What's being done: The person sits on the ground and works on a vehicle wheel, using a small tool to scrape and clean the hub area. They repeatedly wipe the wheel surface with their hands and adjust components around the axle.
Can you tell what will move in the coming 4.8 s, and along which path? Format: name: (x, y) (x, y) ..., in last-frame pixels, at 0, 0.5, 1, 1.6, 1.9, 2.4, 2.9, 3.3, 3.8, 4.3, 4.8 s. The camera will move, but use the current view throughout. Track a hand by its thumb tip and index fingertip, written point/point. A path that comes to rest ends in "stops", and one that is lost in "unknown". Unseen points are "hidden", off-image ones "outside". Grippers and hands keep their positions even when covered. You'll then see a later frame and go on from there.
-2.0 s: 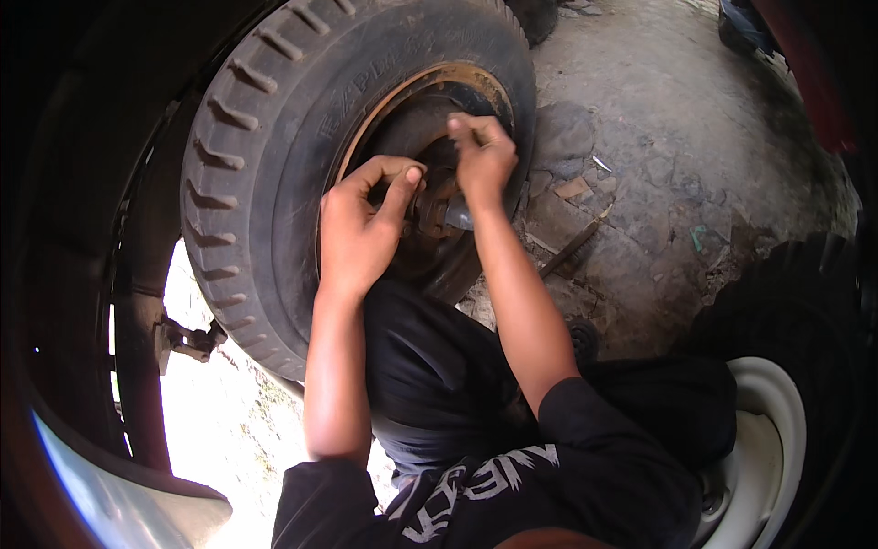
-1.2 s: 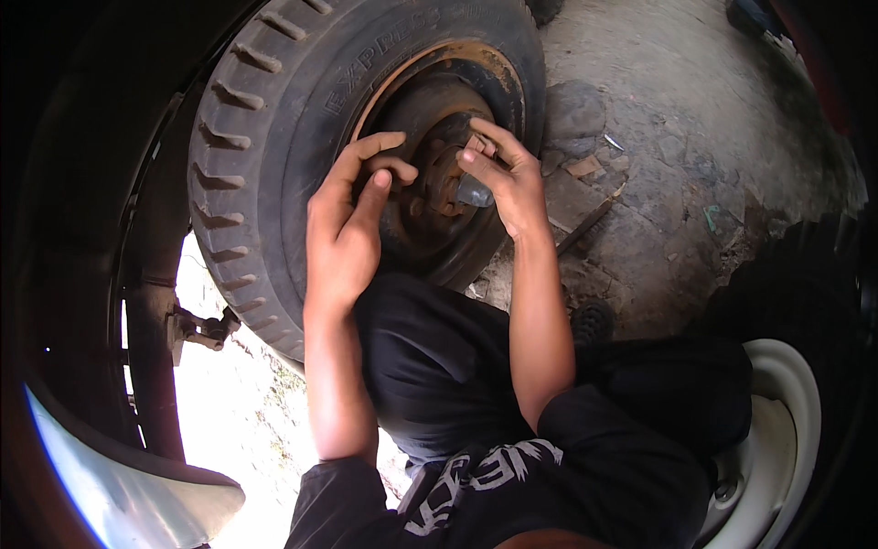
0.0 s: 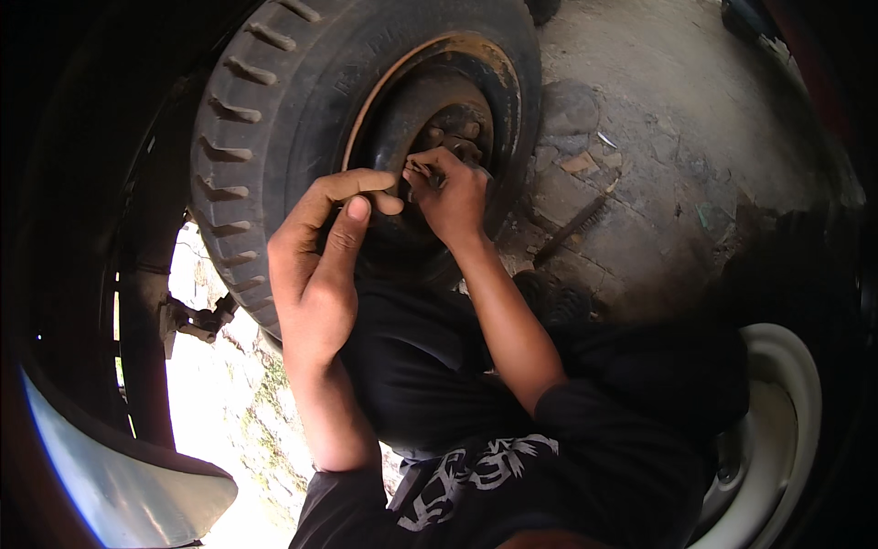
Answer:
rusty lug nut: (413, 169) (419, 156) (415, 167) (419, 164) (410, 171) (420, 161) hidden hidden hidden (431, 147) (430, 146)
left hand: (361, 197)/(386, 178) (358, 198)/(376, 181) (356, 193)/(379, 174) (353, 198)/(378, 177) (353, 194)/(375, 175) (350, 194)/(371, 177) (344, 196)/(365, 168) (280, 202)/(303, 175) (314, 190)/(327, 169) (302, 204)/(321, 186) (309, 190)/(314, 170)
right hand: (408, 170)/(414, 158) (417, 151)/(426, 145) (415, 164)/(423, 158) (418, 159)/(423, 149) (413, 165)/(419, 158) (420, 159)/(424, 150) (429, 154)/(436, 145) (441, 126)/(444, 119) (447, 128)/(447, 118) (430, 149)/(434, 141) (429, 152)/(431, 141)

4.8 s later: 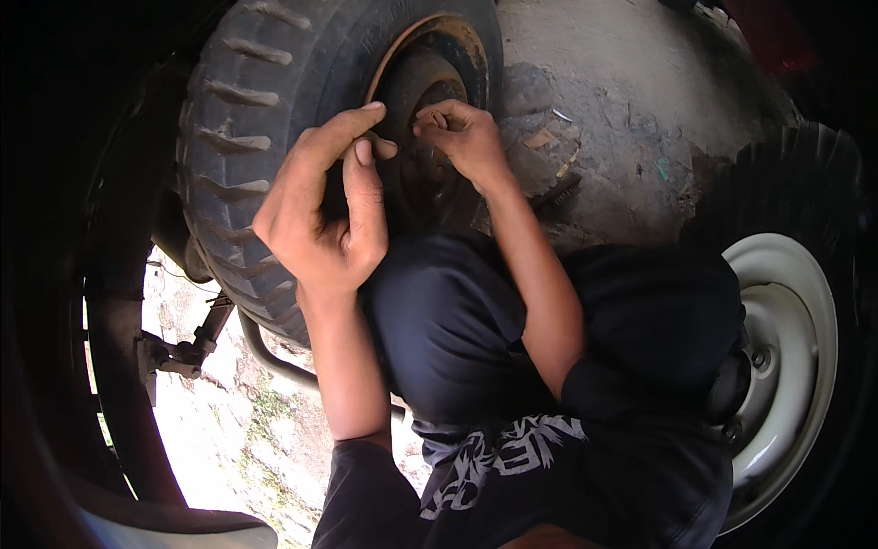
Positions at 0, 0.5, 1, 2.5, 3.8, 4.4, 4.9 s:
rusty lug nut: (420, 125) (408, 138) (417, 125) (403, 157) (560, 174) hidden hidden
left hand: (354, 135)/(365, 110) (389, 147)/(380, 105) (386, 140)/(394, 110) (434, 7)/(433, 2) (495, 75)/(492, 59) (485, 109)/(485, 94) (441, 95)/(447, 80)
right hand: (420, 130)/(420, 120) (409, 146)/(414, 127) (419, 131)/(425, 122) (401, 159)/(406, 149) (554, 169)/(567, 168) (523, 205)/(541, 214) (516, 194)/(510, 196)

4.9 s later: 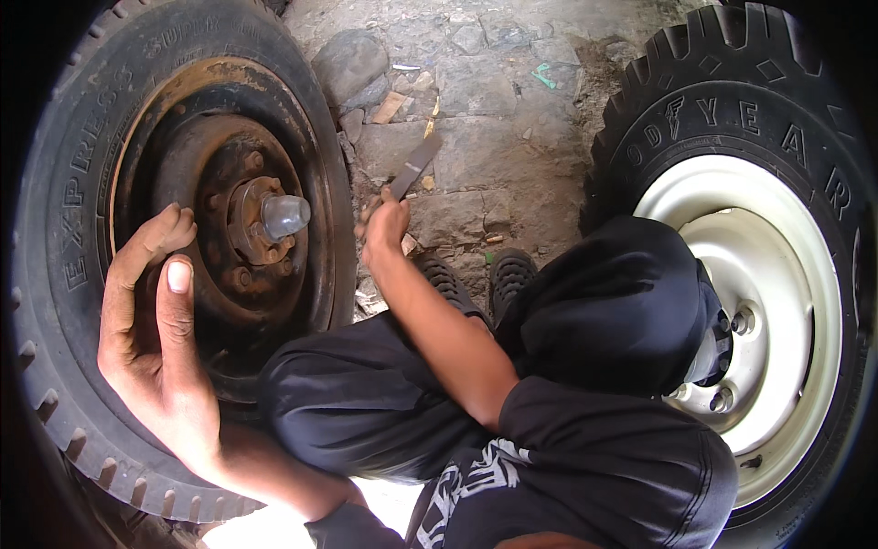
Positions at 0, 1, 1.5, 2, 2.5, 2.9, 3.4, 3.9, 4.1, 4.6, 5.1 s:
wire brush: (407, 176) (365, 195) (349, 184) (426, 147) (336, 163) (343, 198) (350, 214) (342, 265) (342, 228) (345, 282) (341, 360)
rusty wheel with worn black tire: (199, 233) (199, 233) (195, 212) (190, 184) (194, 177) (195, 158) stops
left hand: (168, 264)/(171, 217) (57, 252)/(42, 184) unknown
right hand: (386, 188)/(380, 193) (358, 215)/(365, 223) (343, 210)/(348, 213) (425, 165)/(413, 186) (340, 184)/(347, 194) (343, 209)/(349, 223) (352, 225)/(360, 253) (342, 274)/(353, 287) (341, 239)/(350, 253) (334, 288)/(345, 302) (329, 372)/(346, 376)

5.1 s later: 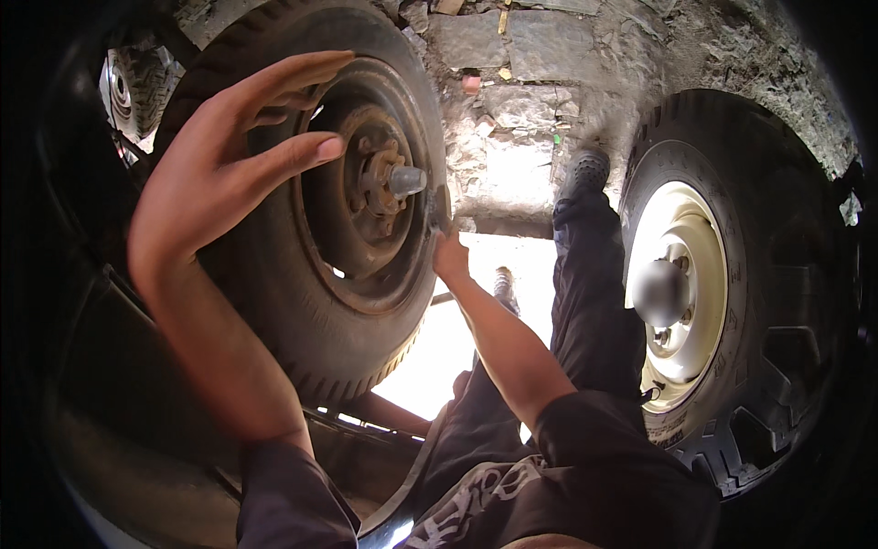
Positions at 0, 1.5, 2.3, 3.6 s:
wire brush: (440, 220) (448, 160) (565, 207) (563, 198)
left hand: (341, 152)/(346, 58) (336, 77)/(314, 14) (524, 255)/(521, 223) (538, 236)/(545, 231)
right hand: (435, 234)/(445, 231) (440, 183)/(457, 175) (569, 228)/(571, 224) (558, 240)/(599, 202)

